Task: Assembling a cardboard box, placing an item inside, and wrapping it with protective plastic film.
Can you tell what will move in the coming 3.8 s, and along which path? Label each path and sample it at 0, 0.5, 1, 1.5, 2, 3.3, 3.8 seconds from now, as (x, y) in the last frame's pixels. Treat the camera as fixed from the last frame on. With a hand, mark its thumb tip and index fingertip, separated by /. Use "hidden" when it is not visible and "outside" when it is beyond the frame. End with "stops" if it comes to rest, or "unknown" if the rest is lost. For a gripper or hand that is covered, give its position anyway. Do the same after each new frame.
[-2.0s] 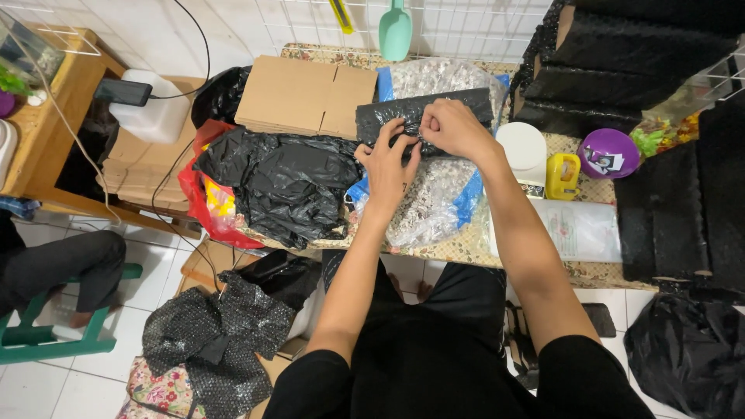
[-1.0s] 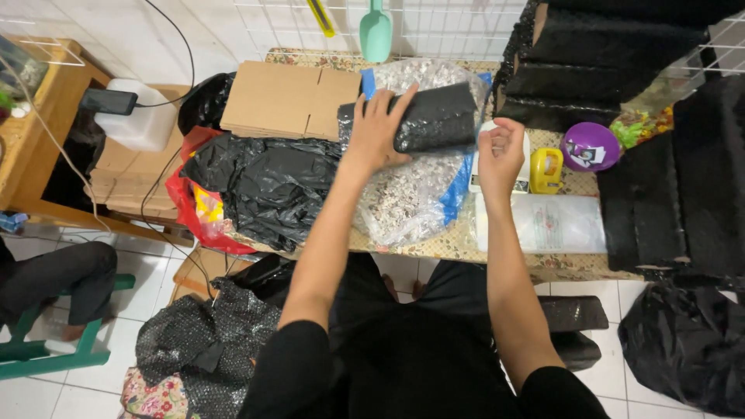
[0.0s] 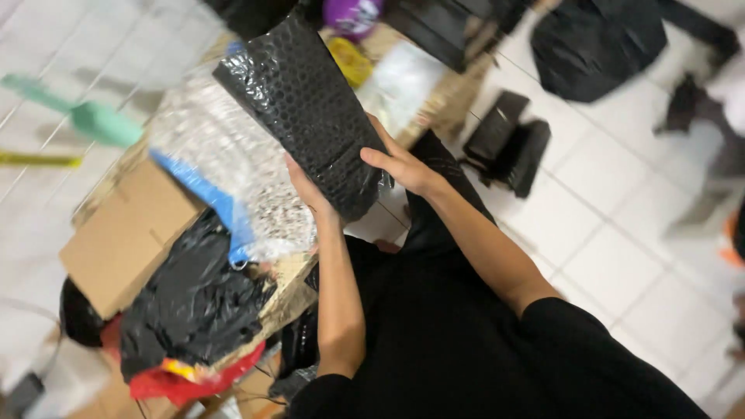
black bubble-wrapped box: (309, 119) (411, 121) (550, 94) (586, 101) (592, 112) (543, 139) (536, 140)
left hand: (302, 142)/(287, 125) (375, 168)/(370, 153) (524, 145)/(498, 92) (557, 134)/(537, 97) (588, 119)/(561, 102) (527, 154)/(511, 153) (515, 158)/(495, 166)
right hand: (352, 147)/(358, 106) (464, 187)/(485, 116) (553, 152)/(574, 115) (581, 143)/(601, 123) (600, 131)/(614, 125) (546, 145)/(555, 153) (549, 147)/(554, 155)

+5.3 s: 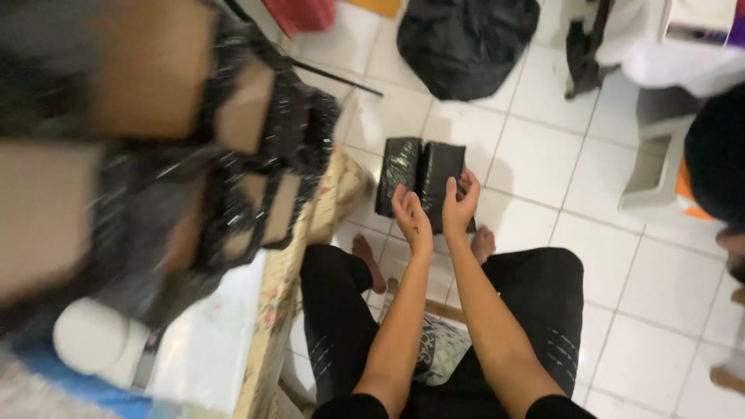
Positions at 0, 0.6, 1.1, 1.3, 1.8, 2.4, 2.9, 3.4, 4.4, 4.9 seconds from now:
stack of black wrapped boxes: (163, 145) (163, 145) (137, 68) (147, 79) (192, 73) (494, 128) (434, 164) (418, 180) (429, 175) (523, 187)
left hand: (411, 193)/(400, 186) (63, 319)/(18, 282) outside outside (8, 233)/outside (373, 209)/(331, 125) (384, 182)/(382, 158) (379, 179)/(369, 167) (386, 187)/(378, 177) (498, 184)/(485, 177)
right hand: (452, 179)/(466, 171) outside outside outside (276, 21)/(235, 16) (532, 179)/(492, 157) (507, 182)/(473, 183) (471, 216)/(488, 230) (469, 196)/(481, 187) (567, 203)/(580, 184)

